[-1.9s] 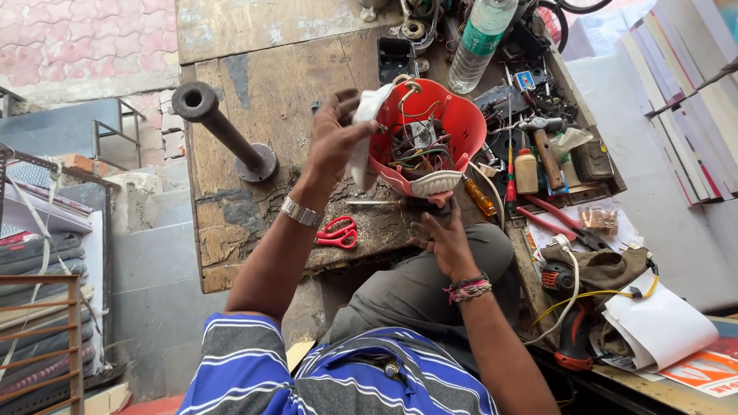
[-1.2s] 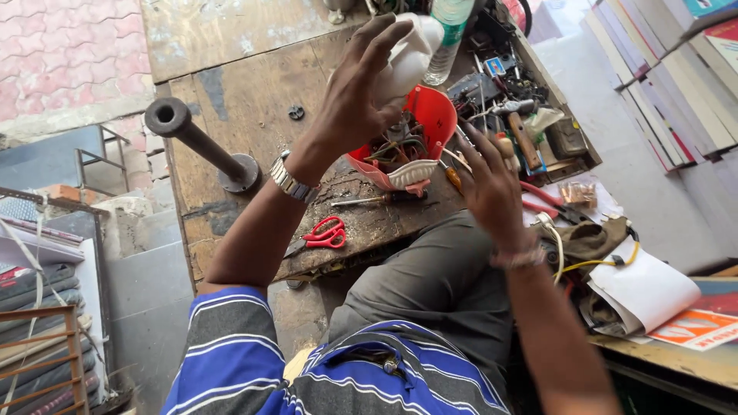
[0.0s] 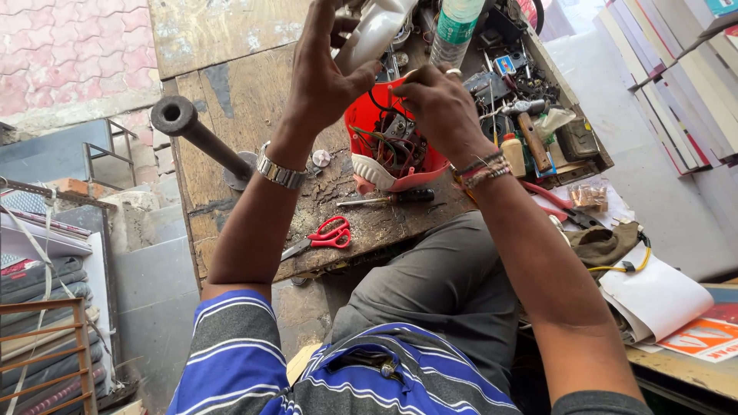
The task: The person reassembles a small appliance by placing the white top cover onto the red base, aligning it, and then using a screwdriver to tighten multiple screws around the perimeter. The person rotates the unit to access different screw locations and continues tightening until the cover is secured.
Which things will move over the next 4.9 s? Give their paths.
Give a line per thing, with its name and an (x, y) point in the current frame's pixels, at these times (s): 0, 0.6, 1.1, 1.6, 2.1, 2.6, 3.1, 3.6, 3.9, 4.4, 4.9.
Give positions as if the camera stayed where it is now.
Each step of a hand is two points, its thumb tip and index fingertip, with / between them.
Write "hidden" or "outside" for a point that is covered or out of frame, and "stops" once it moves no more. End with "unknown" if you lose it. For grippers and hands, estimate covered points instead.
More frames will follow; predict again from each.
white vented appliance cover: (376, 32) (377, 48) (386, 61) (389, 63) (389, 71) (382, 102) (381, 109) stops
red-handled pliers: (559, 205) (559, 205) (559, 205) (559, 205) (559, 205) (559, 205) (559, 205) (559, 205) (559, 205) (529, 200) (591, 183)
left hand: (375, 66)/outside (373, 84)/(348, 5) (377, 99)/(366, 18) (378, 103)/(369, 26) (381, 111)/(369, 35) (407, 160)/(438, 110) (428, 122)/(438, 98) (430, 121)/(436, 110) (423, 123)/(430, 117) (426, 117)/(431, 101) (423, 106)/(432, 102)
right hand: (405, 100)/(396, 92) (407, 122)/(414, 111) (425, 95)/(435, 78) (402, 115)/(408, 111) (426, 93)/(426, 107) (461, 142)/(459, 134) (513, 117)/(519, 117) (404, 229)/(407, 231) (427, 204)/(430, 200) (526, 217)/(530, 197) (577, 184)/(583, 177)

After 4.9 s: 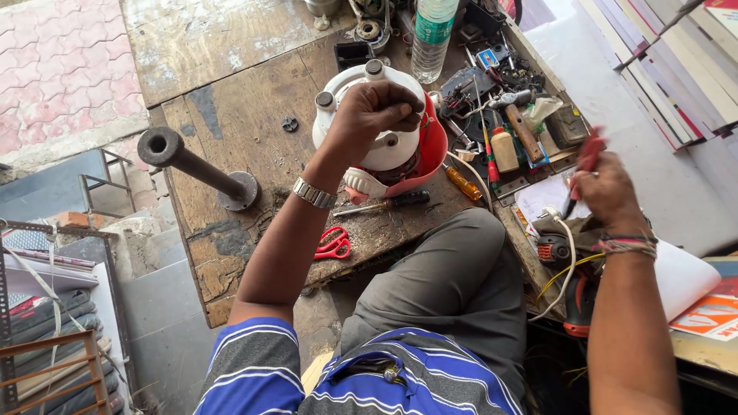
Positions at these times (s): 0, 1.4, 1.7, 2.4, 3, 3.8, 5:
red-handled pliers: (583, 167) (466, 213) (551, 189) (589, 180) (462, 141) (459, 138) (577, 227)
right hand: (571, 167)/(577, 159) (480, 243)/(495, 246) (540, 237)/(534, 235) (566, 271)/(561, 225) (485, 177)/(474, 144) (479, 167)/(475, 143) (492, 167)/(497, 142)

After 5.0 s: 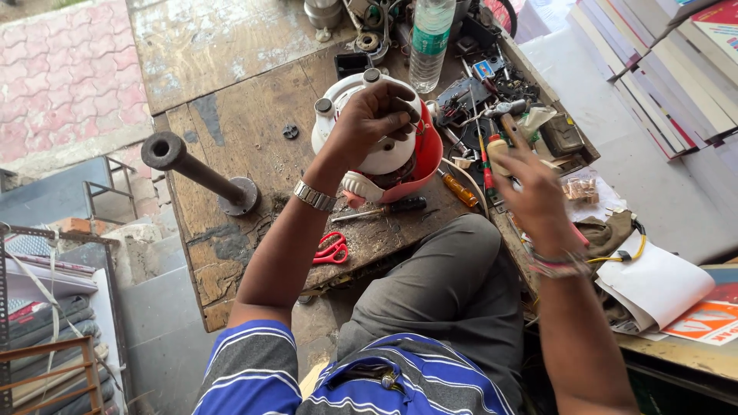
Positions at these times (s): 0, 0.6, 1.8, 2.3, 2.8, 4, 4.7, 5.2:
white vented appliance cover: (364, 121) (367, 125) (363, 68) (382, 77) (394, 103) (389, 91) stops
red-handled pliers: (574, 234) (546, 214) stops
left hand: (407, 116)/(412, 101) (401, 106)/(388, 89) (357, 87)/(346, 46) (371, 96)/(365, 59) (373, 141)/(385, 80) (385, 119)/(383, 67) (383, 118)/(385, 68) (387, 123)/(386, 70)
right hand: (490, 175)/(494, 151) (415, 112)/(414, 108) (398, 103)/(399, 97) (398, 118)/(397, 112) (398, 130)/(396, 121) (401, 120)/(402, 115) stops

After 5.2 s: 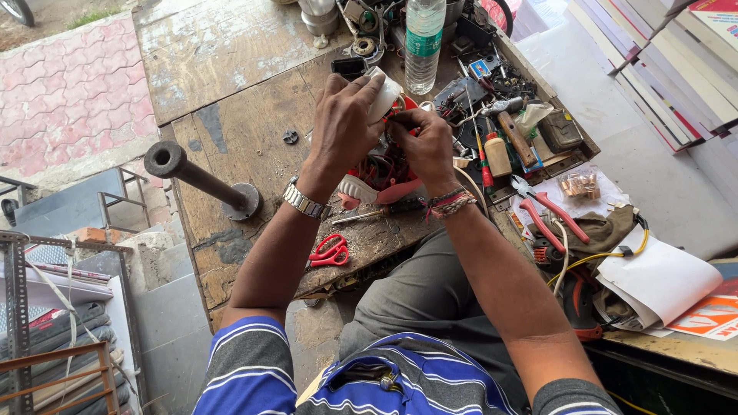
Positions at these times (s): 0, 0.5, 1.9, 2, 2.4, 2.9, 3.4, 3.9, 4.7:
white vented appliance cover: (383, 93) (381, 94) (375, 127) (373, 123) (373, 113) (381, 132) (385, 136) (383, 136) (379, 128)
red appliance base with motor: (384, 167) (384, 167) (384, 167) (384, 167) (384, 167) (384, 167) (353, 193) (299, 194) (323, 196)
left hand: (382, 125)/(377, 73) (379, 122)/(376, 72) (347, 97)/(338, 71) (313, 81)/(305, 70) (323, 99)/(327, 92) (371, 196)/(363, 194) (320, 143)/(331, 125) (332, 116)/(343, 102) (349, 142)/(333, 110)
right hand: (391, 123)/(392, 116) (389, 122)/(391, 115) (428, 159)/(419, 114) (422, 161)/(422, 113) (423, 146)/(434, 100) (435, 128)/(424, 96) (440, 161)/(422, 143) (389, 200)/(431, 123) (413, 186)/(419, 100)

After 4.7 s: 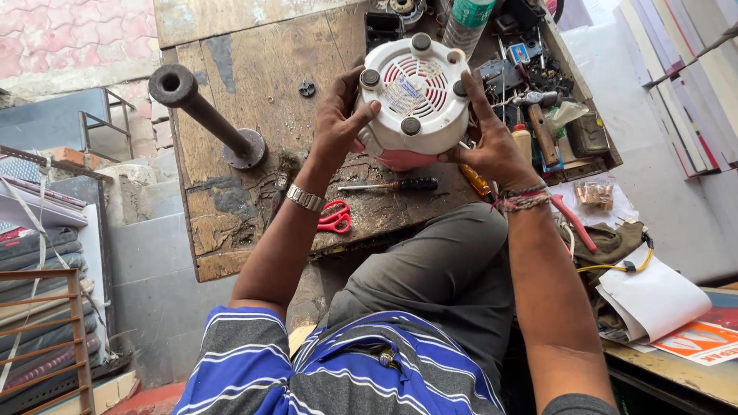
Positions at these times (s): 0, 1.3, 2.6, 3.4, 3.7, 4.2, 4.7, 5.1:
white vented appliance cover: (414, 95) (395, 99) (399, 93) (395, 98) (397, 99) (395, 99) (399, 93) (409, 88)
left hand: (380, 104)/(366, 65) (343, 84)/(350, 60) (349, 79)/(350, 53) (354, 92)/(353, 67) (353, 94)/(351, 70) (365, 81)/(357, 68) (371, 78)/(360, 48) (385, 83)/(362, 71)
right hand: (436, 164)/(465, 71) (437, 140)/(457, 84) (442, 131)/(458, 74) (434, 150)/(457, 81) (426, 160)/(448, 66) (423, 161)/(443, 72) (422, 159)/(450, 62) (407, 174)/(420, 99)

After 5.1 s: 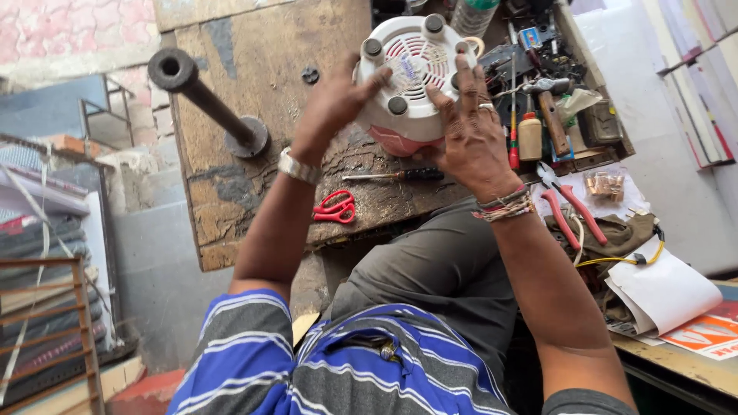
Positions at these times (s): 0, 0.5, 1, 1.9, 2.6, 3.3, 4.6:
left hand: (391, 69)/(366, 56) (397, 81)/(361, 43) (399, 51)/(385, 27) (400, 42)/(394, 20) (424, 25)/(415, 19) (433, 25)/(398, 31) (430, 22)/(410, 16)
right hand: (412, 164)/(427, 86) (445, 142)/(448, 69) (429, 145)/(453, 66) (423, 145)/(453, 65) (402, 148)/(451, 78) (417, 147)/(477, 101) (414, 148)/(471, 105)

